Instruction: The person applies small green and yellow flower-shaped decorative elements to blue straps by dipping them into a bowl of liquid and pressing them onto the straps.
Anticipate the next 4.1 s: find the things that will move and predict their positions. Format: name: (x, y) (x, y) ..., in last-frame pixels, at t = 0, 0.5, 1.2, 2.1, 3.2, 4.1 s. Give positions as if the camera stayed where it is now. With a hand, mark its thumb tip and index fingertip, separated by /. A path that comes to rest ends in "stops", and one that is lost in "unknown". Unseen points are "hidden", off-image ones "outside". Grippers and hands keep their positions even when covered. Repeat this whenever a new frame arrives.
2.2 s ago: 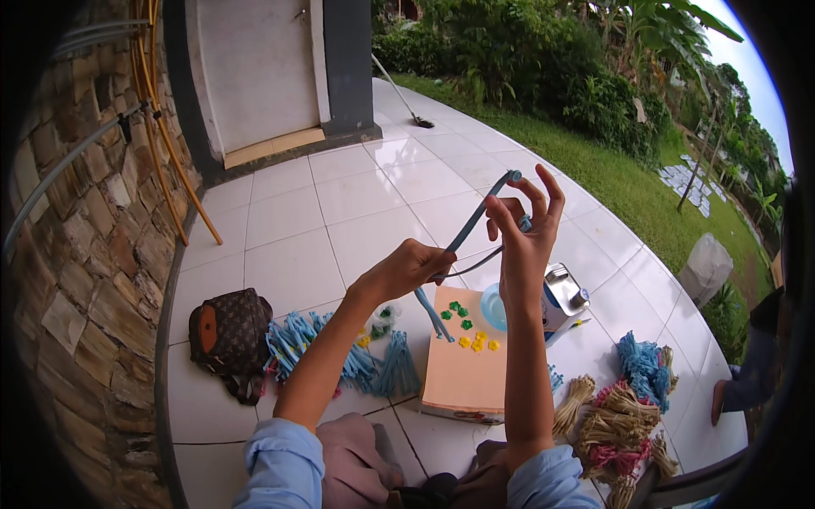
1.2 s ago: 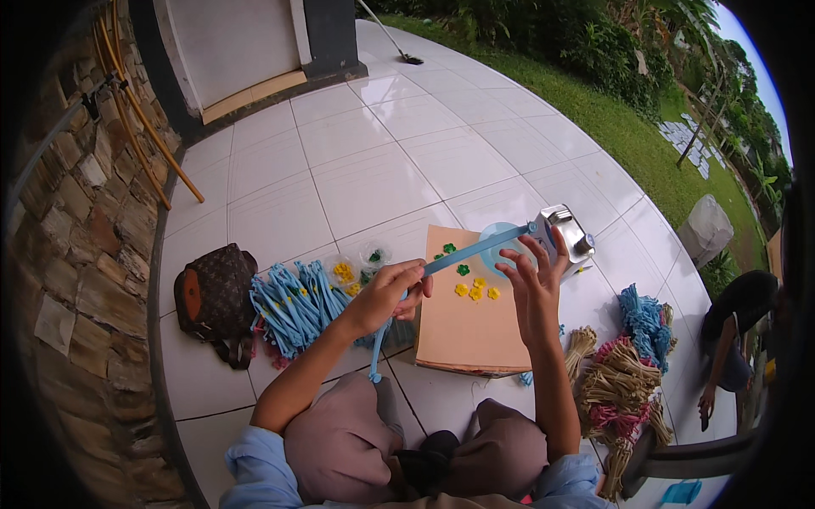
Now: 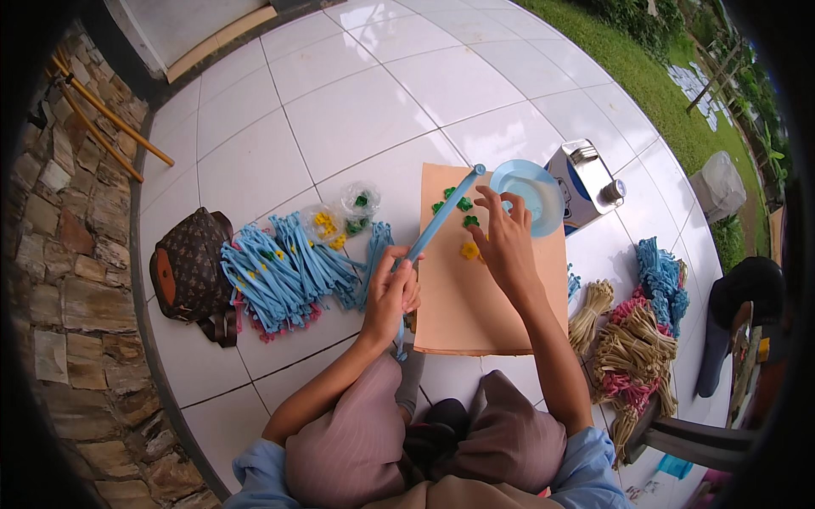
blue sandal strap: (418, 247) (395, 241) (411, 258) (450, 250) (451, 246) (270, 88)
green flower ornament: (470, 223) (463, 244) (451, 273) (449, 253) (447, 244) (205, 20)
left hand: (408, 259)/(421, 259) (413, 245)/(413, 249) (443, 261)/(439, 264) (439, 266)/(445, 280) (431, 263)/(441, 269) (229, 82)/(254, 15)
right hand: (478, 227)/(481, 189) (464, 250)/(485, 203) (460, 287)/(458, 280) (461, 255)/(498, 236) (441, 248)/(496, 207) (353, 152)/(342, 102)

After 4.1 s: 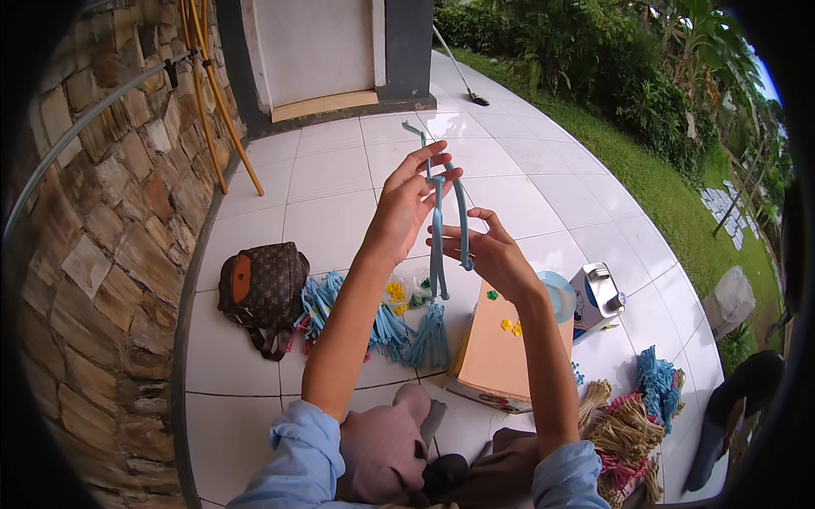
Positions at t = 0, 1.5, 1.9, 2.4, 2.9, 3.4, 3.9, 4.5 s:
green flower ornament: (423, 137) (361, 294) hidden hidden hidden hidden hidden hidden
blue sandal strap: hidden (431, 302) (438, 316) (464, 324) (467, 347) (461, 341) (472, 335) (468, 329)
yellow flower ornament: (506, 324) (506, 324) (506, 324) (506, 324) (506, 324) (502, 325) (495, 334) (489, 333)
left hand: (431, 181)/(444, 148) (422, 311)/(409, 305) (448, 322)/(422, 317) (467, 328)/(446, 315) (469, 350)/(462, 341) (463, 343)/(456, 337) (485, 341)/(470, 337) (484, 332)/(466, 332)
right hand: (470, 238)/(467, 210) (492, 291)/(522, 239) (516, 293)/(555, 253) (540, 325)/(570, 299) (519, 329)/(525, 311) (501, 332)/(510, 307) (494, 345)/(511, 313) (489, 346)/(500, 330)

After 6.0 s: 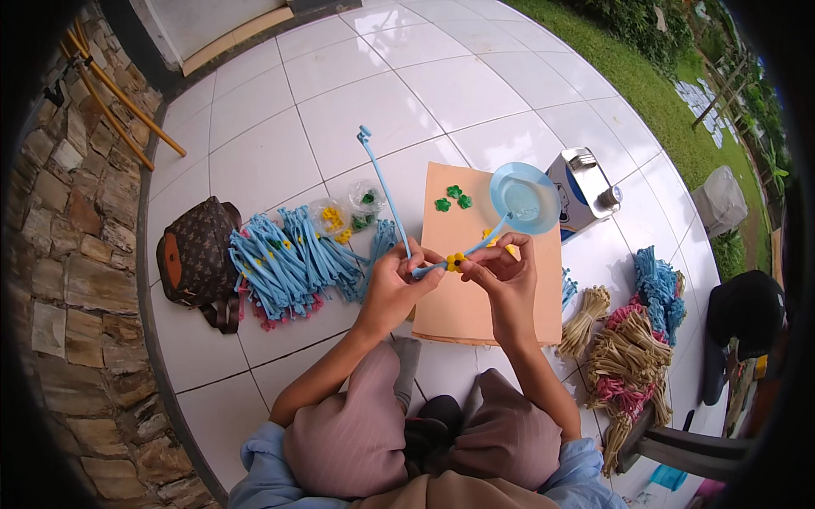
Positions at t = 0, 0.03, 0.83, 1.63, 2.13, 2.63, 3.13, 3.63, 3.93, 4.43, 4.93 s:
blue sandal strap: (423, 270) (423, 270) (416, 273) (383, 264) (382, 255) (389, 270) (362, 260) (293, 245) (263, 218) (290, 226) hidden
yellow flower ornament: (456, 262) (456, 262) (448, 269) (400, 263) (393, 254) (404, 272) (382, 258) (305, 223) (291, 234) (279, 245) hidden
left hand: (440, 274)/(412, 269) (440, 275)/(412, 269) (434, 280)/(404, 272) (388, 265)/(363, 263) (388, 253)/(356, 260) (404, 278)/(363, 273) (383, 262)/(345, 261) (305, 263)/(289, 251) (185, 244)/(172, 215) (277, 200)/(271, 197) (330, 224)/(332, 217)
right hand: (466, 263)/(497, 242) (466, 264)/(497, 242) (446, 274)/(469, 237) (486, 264)/(510, 224) (490, 265)/(505, 237) (501, 276)/(553, 247) (454, 244)/(486, 192) (324, 179)/(355, 122) (346, 197)/(377, 178) (276, 257)/(297, 215) (368, 244)/(366, 230)

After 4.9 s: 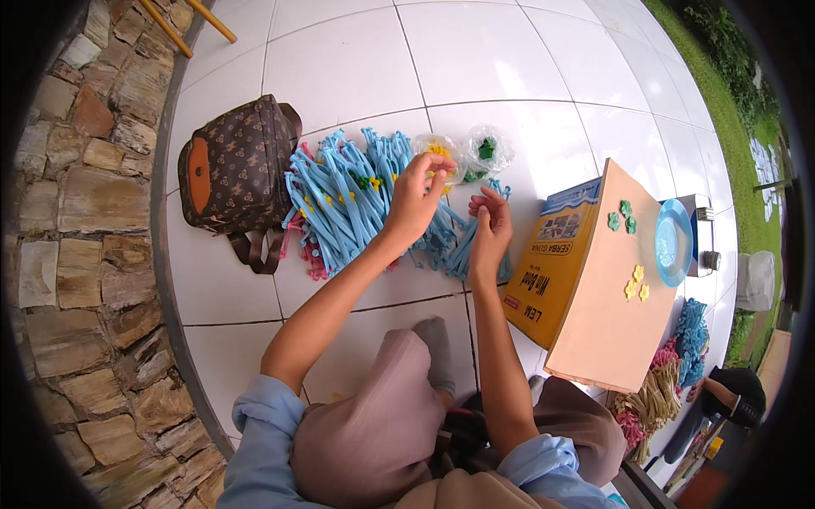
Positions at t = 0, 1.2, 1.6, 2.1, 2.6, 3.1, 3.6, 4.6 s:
blue sandal strap: hidden (625, 179) (680, 217) (664, 333) (624, 342) (629, 323) (600, 305) (570, 251)
yellow flower ornament: hidden hidden (654, 294) (654, 294) (654, 294) (654, 294) (654, 294) (621, 257)
left hand: (446, 173)/(450, 164) (597, 115)/(636, 70) (661, 252)/(645, 221) (624, 321)/(631, 299) (624, 335)/(607, 318) (623, 326)/(612, 295) (593, 303)/(590, 279) (584, 250)/(556, 261)
right hand: (480, 207)/(482, 189) (665, 140)/(659, 66) (749, 348)/(786, 257) (719, 351)/(744, 306) (705, 338)/(731, 297) (709, 334)/(749, 313) (660, 336)/(699, 299) (610, 284)/(631, 265)

